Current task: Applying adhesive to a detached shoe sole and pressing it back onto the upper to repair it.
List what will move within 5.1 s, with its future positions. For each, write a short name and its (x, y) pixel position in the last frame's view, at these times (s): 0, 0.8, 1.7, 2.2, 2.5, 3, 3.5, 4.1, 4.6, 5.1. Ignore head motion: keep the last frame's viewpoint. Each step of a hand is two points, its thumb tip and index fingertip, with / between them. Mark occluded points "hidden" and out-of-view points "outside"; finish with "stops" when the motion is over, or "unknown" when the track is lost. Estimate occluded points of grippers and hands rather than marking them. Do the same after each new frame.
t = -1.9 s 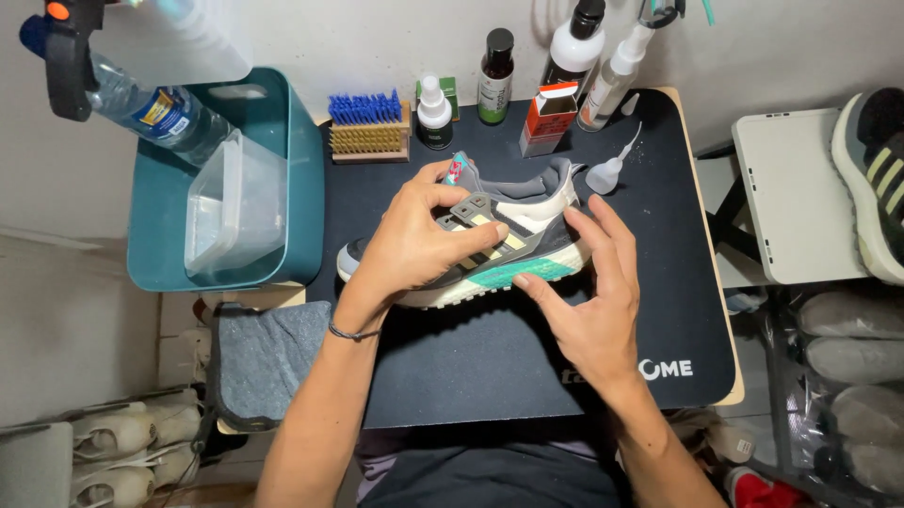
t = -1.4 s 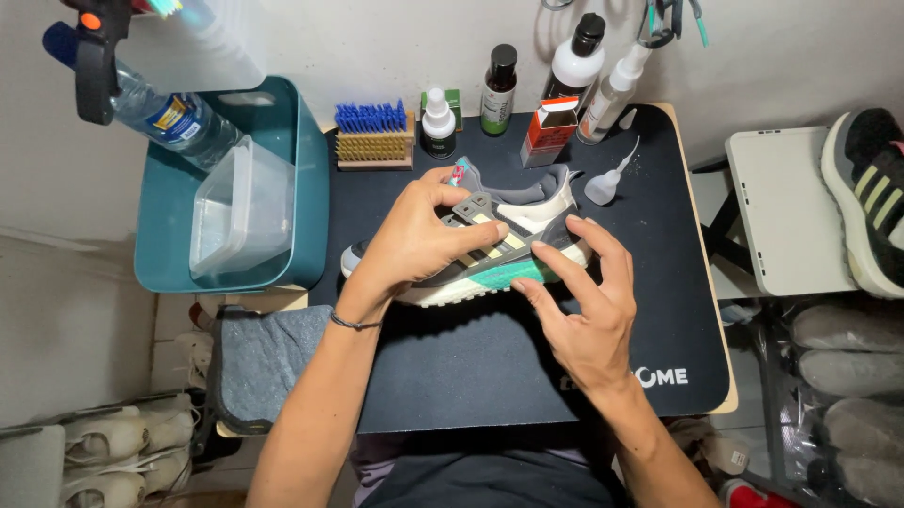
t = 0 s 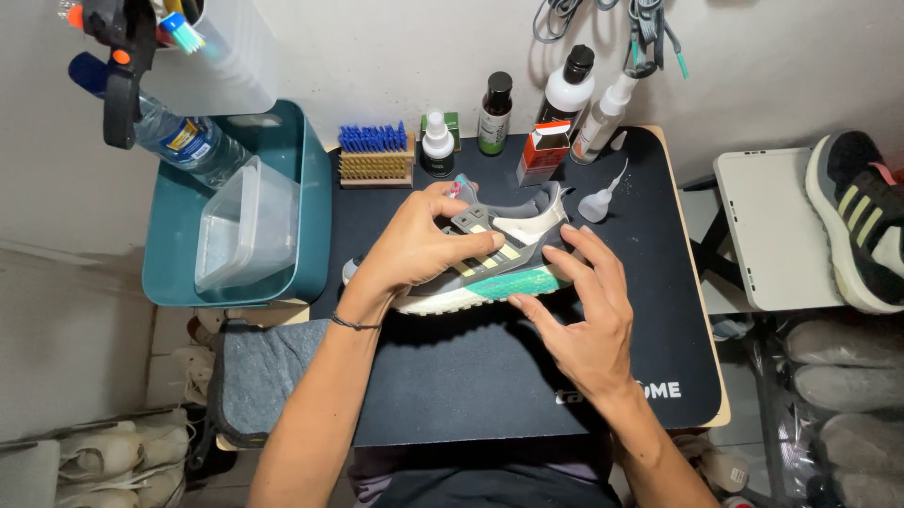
small translucent glue bottle with long nozzle: (596, 205) (596, 204) (632, 248) (648, 223) (661, 200) (651, 215) (654, 223) stops
left hand: (498, 243)/(486, 228) (493, 242)/(483, 230) (499, 238)/(490, 226) (497, 240)/(487, 224) (498, 236)/(467, 250) (498, 235)/(476, 247) stops
right hand: (513, 292)/(547, 249) (590, 222)/(619, 188) (621, 255)/(635, 241) (648, 228)/(642, 218) (676, 202)/(652, 202) (661, 214)/(646, 216) (661, 220)/(655, 222) stops

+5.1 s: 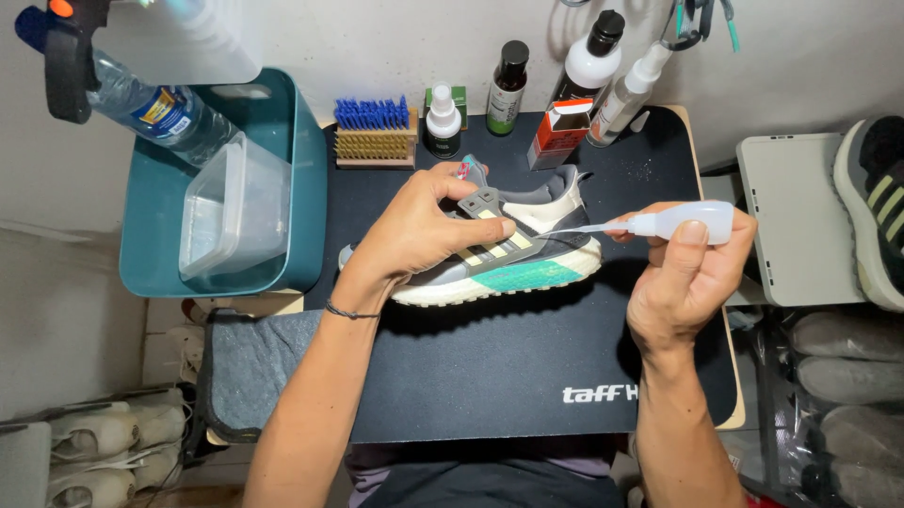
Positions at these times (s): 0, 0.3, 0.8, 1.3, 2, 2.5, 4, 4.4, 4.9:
small translucent glue bottle with long nozzle: (686, 223) (686, 222) (684, 224) (683, 224) (682, 224) (683, 225) (683, 230) (670, 235) (662, 237)
right hand: (695, 219)/(693, 220) (695, 218)/(691, 220) (694, 222)/(690, 220) (693, 222)/(688, 221) (690, 223)/(689, 221) (690, 223)/(688, 221) (690, 227)/(687, 226) (677, 233)/(677, 230) (668, 235)/(670, 231)

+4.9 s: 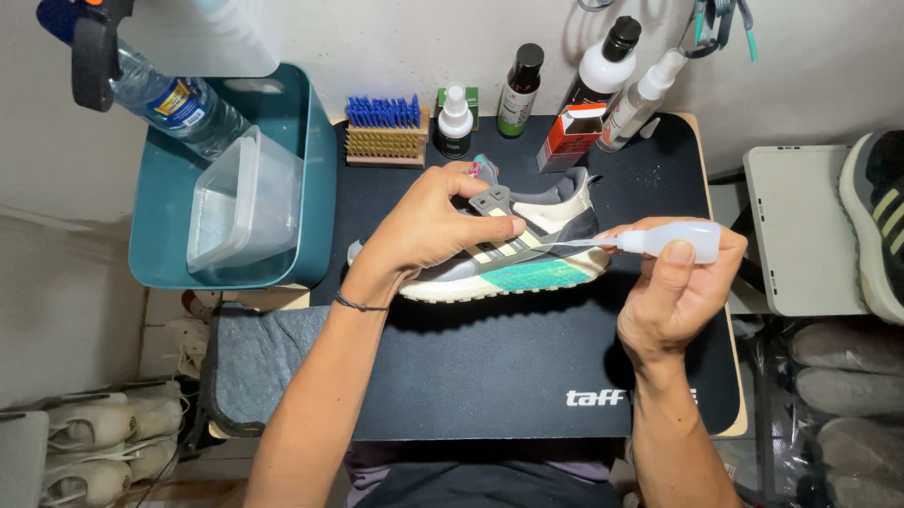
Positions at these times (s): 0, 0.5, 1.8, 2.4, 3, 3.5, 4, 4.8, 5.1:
small translucent glue bottle with long nozzle: (675, 241) (673, 242) (692, 241) (695, 238) (694, 237) (695, 238) (694, 241) (676, 244) (675, 245)
right hand: (681, 240)/(683, 236) (681, 241)/(681, 239) (698, 240)/(698, 236) (703, 238)/(701, 235) (702, 236)/(703, 236) (703, 238)/(703, 234) (700, 240)/(700, 236) (684, 242)/(681, 240) (681, 243)/(680, 240)

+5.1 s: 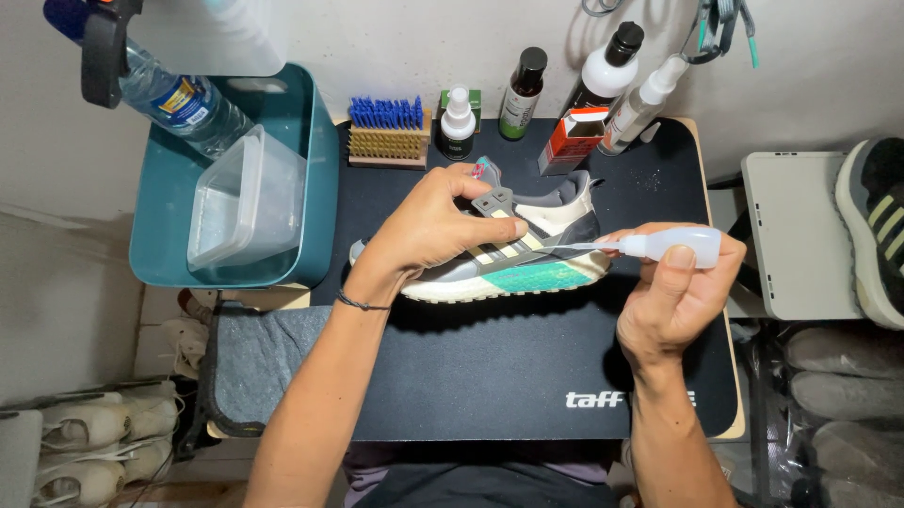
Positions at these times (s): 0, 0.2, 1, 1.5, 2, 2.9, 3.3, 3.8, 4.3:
left hand: (524, 230)/(489, 241) (523, 230)/(491, 241) (523, 230)/(471, 238) (521, 229)/(487, 243) (524, 229)/(480, 242) (524, 229)/(481, 241) (523, 229)/(481, 242) stops

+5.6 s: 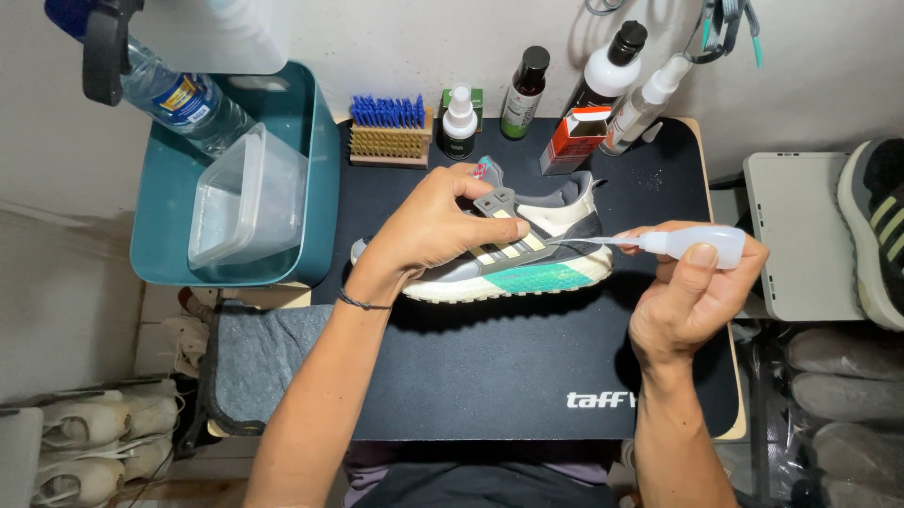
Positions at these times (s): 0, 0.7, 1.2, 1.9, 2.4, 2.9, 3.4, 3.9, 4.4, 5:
small translucent glue bottle with long nozzle: (698, 246) (699, 245) (698, 244) (698, 246) (700, 245) (704, 229) (650, 275) (650, 257) (627, 196) (624, 195)
left hand: (525, 229)/(488, 242) (526, 228)/(481, 241) (527, 230)/(477, 240) (526, 230)/(478, 239) (526, 230)/(478, 239) (525, 233)/(488, 244) (524, 240)/(511, 226) (524, 243)/(511, 230) stops
right hand: (704, 241)/(704, 241) (707, 242)/(703, 239) (705, 243)/(703, 240) (706, 242)/(703, 242) (706, 244)/(704, 240) (712, 229)/(675, 230) (652, 277)/(661, 273) (644, 262)/(669, 230) (622, 198)/(653, 185) (608, 207)/(654, 183)

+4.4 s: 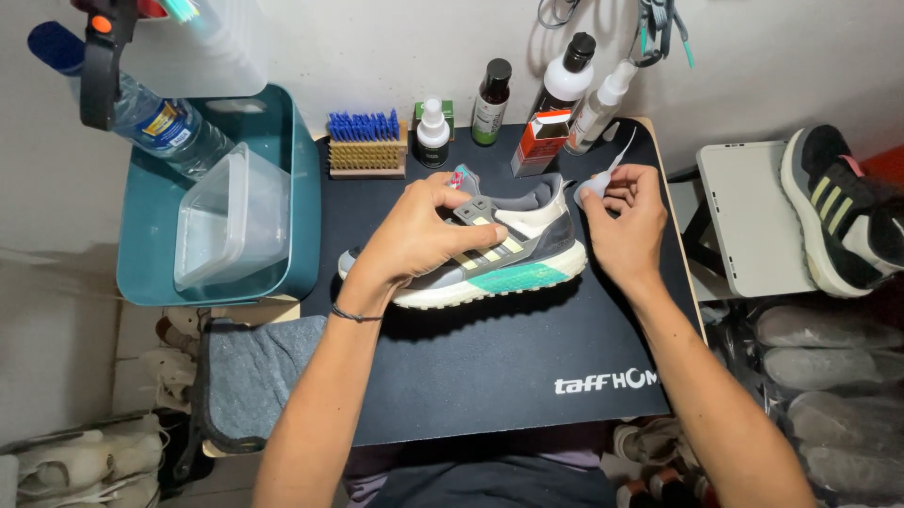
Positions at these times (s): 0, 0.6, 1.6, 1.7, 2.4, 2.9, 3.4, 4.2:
left hand: (500, 240)/(487, 229) (502, 240)/(491, 228) (510, 236)/(498, 222) (509, 237)/(498, 223) (512, 233)/(498, 220) (515, 231)/(501, 217) stops
right hand: (588, 192)/(615, 178) (576, 200)/(614, 176) (526, 270)/(545, 242) (525, 270)/(545, 242) (526, 266)/(542, 241) (529, 264)/(539, 244) stops

